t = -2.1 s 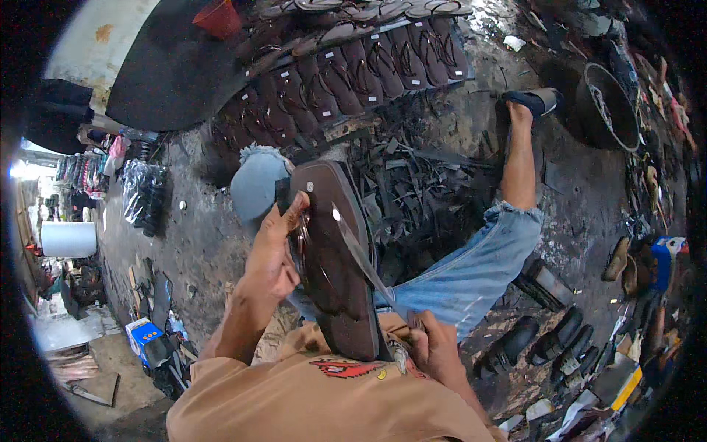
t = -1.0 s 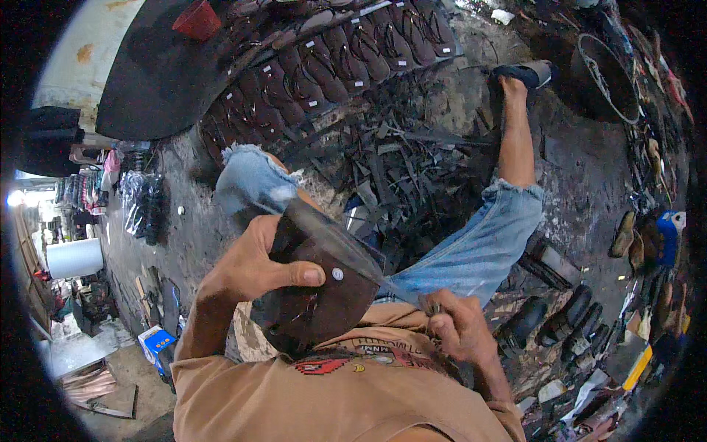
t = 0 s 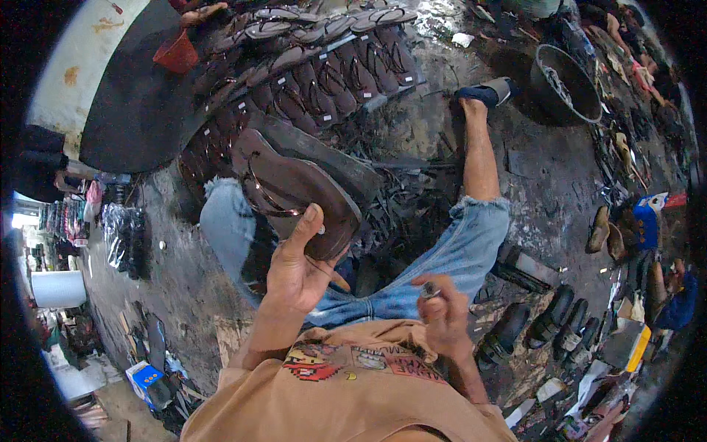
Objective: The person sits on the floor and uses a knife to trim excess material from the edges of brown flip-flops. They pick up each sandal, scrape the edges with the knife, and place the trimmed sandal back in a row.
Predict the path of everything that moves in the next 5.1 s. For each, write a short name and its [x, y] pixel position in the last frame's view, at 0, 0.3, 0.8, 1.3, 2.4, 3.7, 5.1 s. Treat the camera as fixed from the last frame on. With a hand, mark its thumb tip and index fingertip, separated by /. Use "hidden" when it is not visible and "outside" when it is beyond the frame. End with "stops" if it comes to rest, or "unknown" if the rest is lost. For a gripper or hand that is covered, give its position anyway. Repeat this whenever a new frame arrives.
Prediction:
long trimming knife: [430, 291] [380, 267] [309, 212] [246, 137] [338, 232] [382, 243] [452, 173]
brown flip-flop: [296, 193] [291, 212] [296, 226] [282, 232] [287, 284] [289, 195] hidden
left hand: [312, 214]/[318, 205] [318, 242]/[317, 227] [328, 280]/[323, 252] [321, 295]/[313, 260] [281, 224]/[287, 213] [316, 222]/[323, 206] [201, 162]/[203, 162]
right hand: [430, 294]/[422, 280] [413, 318]/[417, 314] [375, 269]/[371, 243] [310, 173]/[315, 167] [385, 269]/[393, 263] [416, 290]/[420, 286] [422, 202]/[426, 201]

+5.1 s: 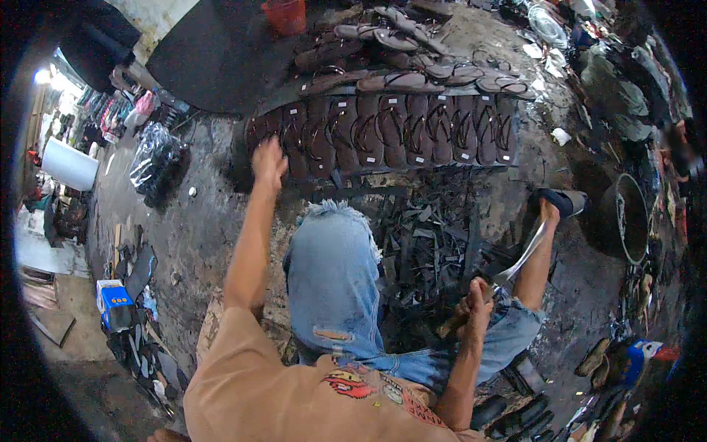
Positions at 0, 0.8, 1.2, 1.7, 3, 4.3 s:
long trimming knife: [510, 269] [506, 203] [546, 183] [550, 181] [531, 410] [517, 375]
rubber sheet with row of flip-flops: [376, 135] [389, 132] [377, 144] [387, 162] [548, 283] [542, 270]
brown flip-flop: hidden [236, 144] [235, 130] hidden [488, 186] [475, 185]
brown flip-flop: hidden [257, 146] [265, 140] hidden [494, 221] [493, 213]
left hand: [275, 139]/[276, 139] [243, 178]/[244, 174] [243, 181]/[236, 170] [289, 196]/[300, 170] [497, 248]/[487, 223] [493, 236]/[481, 233]
right hand: [474, 283]/[477, 282] [494, 204]/[495, 202] [536, 169]/[534, 176] [505, 188]/[514, 178] [520, 405]/[518, 408] [494, 390]/[508, 387]

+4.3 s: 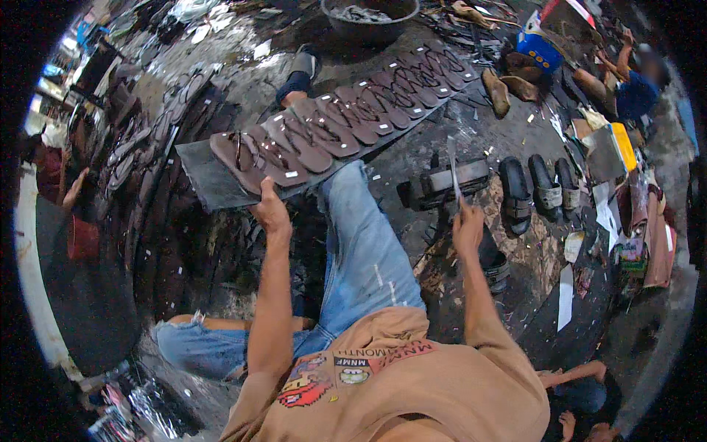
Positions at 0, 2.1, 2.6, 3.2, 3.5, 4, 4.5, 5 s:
long trimming knife: [456, 186] [352, 226] [297, 253] [268, 229] [228, 181] [217, 189] [196, 204] [301, 320]
rubber sheet with row of flip-flops: [342, 127] [347, 127] [307, 148] [307, 149] [310, 147] [315, 141] stops
brown flip-flop: [241, 164] [270, 196] [241, 224] [245, 224] [249, 224] [241, 262] [272, 301] [288, 334]
brown flip-flop: [275, 155] [291, 173] [257, 189] [258, 190] [259, 192] [261, 207] stops
left hand: [268, 175]/[270, 181] [280, 204]/[269, 213] [229, 215]/[234, 219] [234, 219]/[237, 221] [235, 222]/[242, 223] [226, 261]/[231, 260] [178, 284]/[180, 269] [186, 325]/[195, 313]
right hand: [461, 216]/[465, 200] [352, 245]/[353, 243] [311, 280]/[323, 284] [284, 253]/[291, 243] [281, 248]/[278, 231] [239, 221]/[247, 229] [221, 260]/[220, 246] [355, 341]/[358, 335]

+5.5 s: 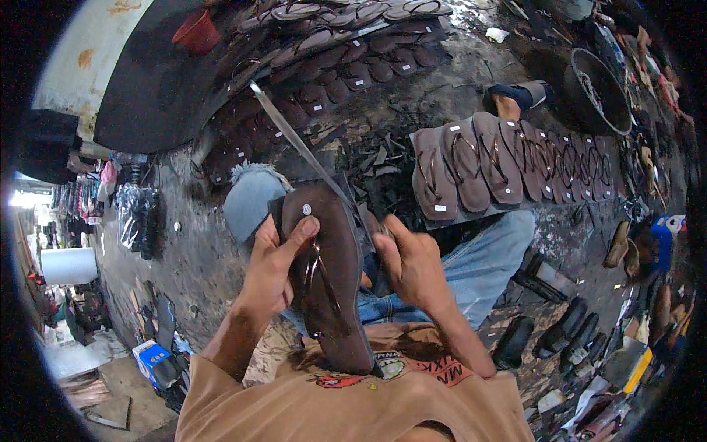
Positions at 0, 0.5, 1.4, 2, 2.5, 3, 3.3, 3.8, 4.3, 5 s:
long trimming knife: [323, 175] [367, 296] [471, 204] [387, 269] [320, 192] [373, 87] [421, 102] [380, 259] [292, 195] [390, 143]
brown flip-flop: [327, 276] [319, 324] [255, 133] [313, 211] [314, 220] [317, 225] [353, 254] [308, 291] [306, 283] [305, 146]
left hand: [315, 221]/[315, 204] [328, 322]/[331, 283] [294, 247]/[295, 200] [346, 258]/[345, 234] [345, 281]/[341, 248] [349, 310]/[337, 259] [343, 222]/[342, 204] [301, 228]/[314, 215] [310, 231]/[314, 215] [324, 146]/[332, 131]
right hand: [375, 239]/[384, 233] [433, 342]/[430, 326] [463, 210]/[448, 215] [417, 315]/[425, 303] [385, 239]/[385, 236] [366, 111]/[373, 108] [372, 191]/[377, 181] [417, 310]/[421, 300] [367, 221]/[370, 204] [412, 243]/[416, 223]

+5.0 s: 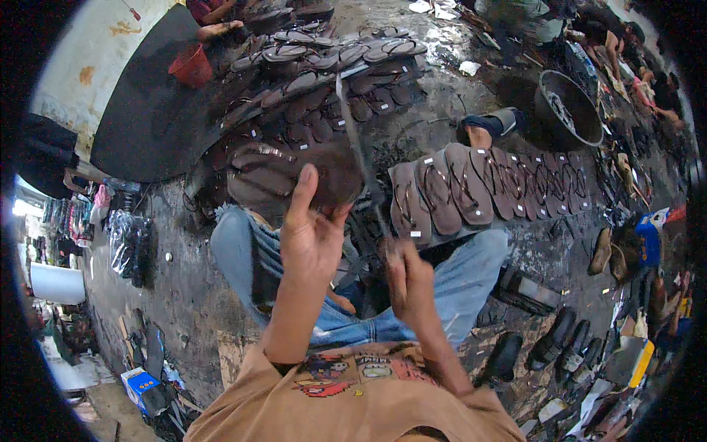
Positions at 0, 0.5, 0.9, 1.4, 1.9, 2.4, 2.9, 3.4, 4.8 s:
long trimming knife: [367, 177] [346, 239] [462, 263] [499, 289] [412, 269] [376, 184] [392, 159] [417, 121] hidden
rubber sheet with row of flip-flops: [492, 188] [492, 188] [492, 188] [489, 187] [466, 185] [461, 180] [459, 181] [474, 188] [474, 188]
brown flip-flop: [293, 180] [303, 231] [271, 140] hidden hidden hidden hidden hidden hidden
brown flip-flop: [409, 203] [409, 203] [409, 203] [410, 196] [376, 179] [388, 166] [383, 173] [360, 203] [319, 267]
left hand: [309, 180]/[315, 167] [324, 259]/[317, 234] [301, 186]/[288, 152] [429, 214]/[392, 208] [370, 197]/[359, 200] [376, 192]/[367, 189] [371, 199]/[356, 197] [353, 287]/[329, 246] [330, 229]/[330, 211]
right hand: [390, 264]/[393, 247] [403, 291]/[411, 278] [466, 254]/[451, 259] [482, 275]/[490, 279] [407, 287]/[408, 290] [381, 240]/[388, 238] [362, 216]/[365, 204] [372, 167]/[364, 181] [350, 191]/[347, 205]

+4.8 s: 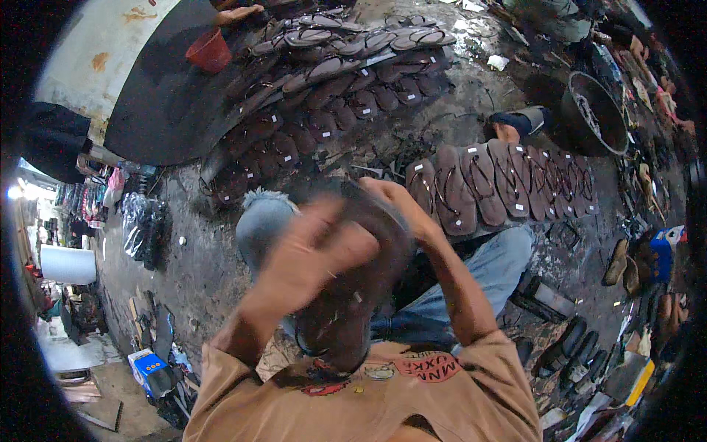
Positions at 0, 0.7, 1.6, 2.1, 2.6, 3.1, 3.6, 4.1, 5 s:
long trimming knife: hidden [412, 262] [296, 182] [364, 157] [379, 312] [382, 323] [385, 334] [442, 272] [394, 311]
brown flip-flop: [348, 276] [343, 209] [323, 231] [329, 266] [329, 300] [337, 293] [316, 345] [308, 169] [313, 234]
left hand: [356, 229]/[354, 209] [354, 221]/[361, 207] [357, 297]/[353, 264] [300, 206]/[312, 198] [302, 240]/[312, 232] [330, 246]/[332, 230] [335, 322]/[335, 304] [305, 270]/[296, 249] [340, 280]/[336, 256]
right hand: [373, 186]/[369, 199] [431, 308]/[436, 304] [349, 210]/[360, 214] [363, 228]/[362, 210] [415, 355]/[418, 347] [384, 212]/[384, 220] [425, 363]/[423, 352] [445, 248]/[432, 255] [427, 349]/[432, 342]

